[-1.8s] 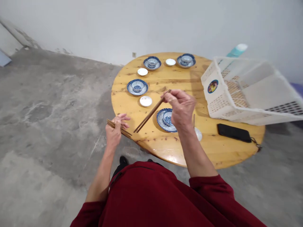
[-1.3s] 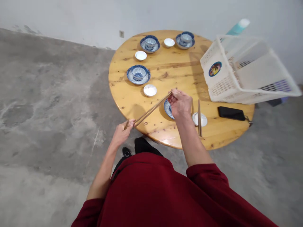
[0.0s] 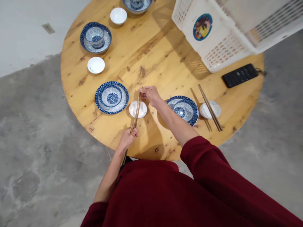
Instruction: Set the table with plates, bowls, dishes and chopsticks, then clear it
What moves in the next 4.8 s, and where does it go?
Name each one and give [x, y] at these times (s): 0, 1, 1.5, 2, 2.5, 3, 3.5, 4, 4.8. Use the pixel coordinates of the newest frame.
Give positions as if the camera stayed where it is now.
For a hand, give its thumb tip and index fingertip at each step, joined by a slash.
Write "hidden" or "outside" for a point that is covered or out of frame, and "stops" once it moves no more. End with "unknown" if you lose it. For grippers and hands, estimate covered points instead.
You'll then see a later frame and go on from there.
pair of wooden chopsticks: [128, 144] [125, 142] [119, 130] [119, 126] [123, 142] [124, 139] stops
pair of wooden chopsticks: [127, 144] [124, 142] [118, 130] [119, 127] [123, 143] [124, 140] stops
left hand: [136, 129]/[138, 134] [135, 127]/[136, 132] [123, 127]/[126, 133] [123, 124]/[125, 129] [136, 128]/[132, 128] [135, 128]/[133, 126] stops
right hand: [139, 90]/[140, 92] [140, 91]/[140, 93] [151, 90]/[151, 91] [153, 101]/[152, 100] [143, 94]/[142, 95] [140, 93]/[141, 95] stops

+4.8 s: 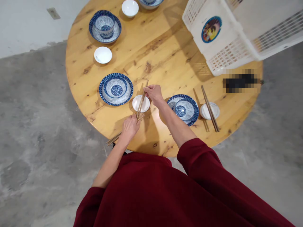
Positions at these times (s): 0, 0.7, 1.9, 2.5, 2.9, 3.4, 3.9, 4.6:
pair of wooden chopsticks: [125, 131] [121, 130] [103, 130] [95, 133] [109, 121] [68, 143] [63, 141] [43, 84]
pair of wooden chopsticks: [125, 131] [121, 130] [103, 130] [98, 131] [82, 139] [53, 149] [53, 160] [37, 114]
left hand: [138, 120]/[135, 119] [133, 119]/[130, 116] [110, 128]/[117, 130] [108, 132]/[113, 131] [79, 131]/[99, 123] [57, 137]/[73, 132] [62, 159]/[68, 164] [40, 111]/[51, 108]
right hand: [144, 89]/[145, 91] [146, 88]/[147, 91] [128, 123]/[126, 119] [93, 135]/[93, 137] [127, 106]/[122, 100] [65, 116]/[76, 114] [54, 120]/[66, 118] [34, 52]/[49, 60]

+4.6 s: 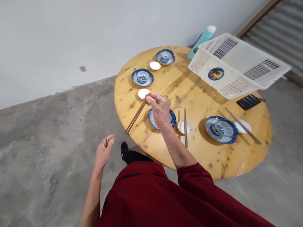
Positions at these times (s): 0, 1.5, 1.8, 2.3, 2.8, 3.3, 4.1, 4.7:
pair of wooden chopsticks: [137, 115] [131, 90] [134, 91] [143, 90] [135, 81] [127, 81] [126, 82] [145, 75]
pair of wooden chopsticks: [106, 143] [112, 96] [116, 93] [126, 90] [129, 84] [122, 77] [122, 79] [122, 86]
left hand: [113, 139]/[114, 136] [116, 96]/[117, 102] [119, 93]/[116, 100] [131, 90]/[126, 97] [133, 83]/[131, 91] [134, 71]/[131, 84] [133, 75]/[132, 85] [130, 85]/[126, 90]
right hand: [146, 95]/[144, 99] [144, 76]/[145, 80] [148, 81]/[150, 85] [156, 82]/[157, 86] [145, 71]/[144, 76] [132, 70]/[131, 74] [133, 69]/[134, 74] [156, 61]/[156, 67]

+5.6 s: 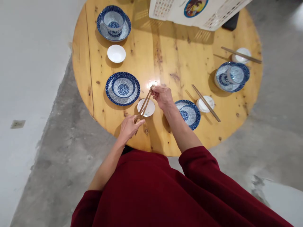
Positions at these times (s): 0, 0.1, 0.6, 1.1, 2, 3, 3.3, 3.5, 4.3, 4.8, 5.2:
pair of wooden chopsticks: [132, 125] [131, 126] [131, 125] [131, 124] [126, 124] [129, 128] [129, 126] [130, 126] [131, 128] [129, 133] [128, 133]
left hand: [143, 120]/[139, 122] [141, 120]/[139, 123] [140, 119]/[139, 120] [141, 118]/[138, 120] [130, 122]/[130, 128] [134, 127]/[136, 132] [134, 126]/[135, 128] [134, 125]/[135, 129] [138, 126]/[136, 131] [140, 127]/[139, 132] [140, 127]/[138, 132]
right hand: [151, 88]/[152, 89] [151, 88]/[153, 90] [151, 88]/[153, 90] [151, 89]/[152, 91] [154, 94]/[155, 96] [152, 90]/[152, 95] [151, 91]/[151, 95] [151, 91]/[151, 96] [151, 91]/[151, 94] [147, 90]/[150, 95] [148, 90]/[150, 95]

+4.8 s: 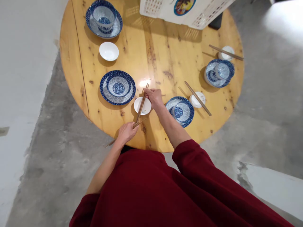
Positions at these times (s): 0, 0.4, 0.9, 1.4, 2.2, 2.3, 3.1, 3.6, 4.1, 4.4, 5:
pair of wooden chopsticks: [126, 133] [126, 133] [126, 132] [126, 133] [125, 132] [125, 131] [120, 120] [72, 125] [41, 119] [23, 91] [22, 17]
left hand: [138, 126]/[136, 131] [138, 126]/[136, 131] [137, 125]/[136, 130] [138, 125]/[137, 130] [137, 123]/[136, 129] [137, 123]/[135, 129] [123, 118]/[124, 120] [83, 124]/[89, 128] [49, 118]/[59, 104] [28, 93]/[33, 78] [29, 39]/[43, 38]
right hand: [142, 88]/[146, 93] [143, 89]/[146, 93] [144, 90]/[145, 94] [145, 89]/[144, 94] [146, 91]/[146, 95] [146, 90]/[146, 94] [159, 91]/[155, 91] [66, 128]/[67, 126] [28, 121]/[31, 124] [8, 92]/[11, 96] outside

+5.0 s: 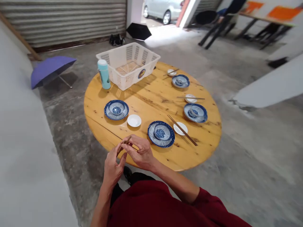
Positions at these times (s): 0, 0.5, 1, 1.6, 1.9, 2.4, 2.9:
pair of wooden chopsticks: [125, 144] [116, 131] [121, 123] [122, 121] [121, 112] [126, 116] [133, 118]
left hand: [125, 153]/[124, 146] [115, 135]/[118, 134] [118, 128]/[120, 131] [121, 127]/[123, 129] [111, 123]/[113, 129] [116, 128]/[116, 133] [123, 132]/[122, 136]
right hand: [123, 145]/[123, 151] [114, 130]/[113, 133] [118, 122]/[118, 126] [122, 117]/[121, 121] [123, 103]/[125, 109] [130, 105]/[133, 109] [136, 109]/[138, 113]

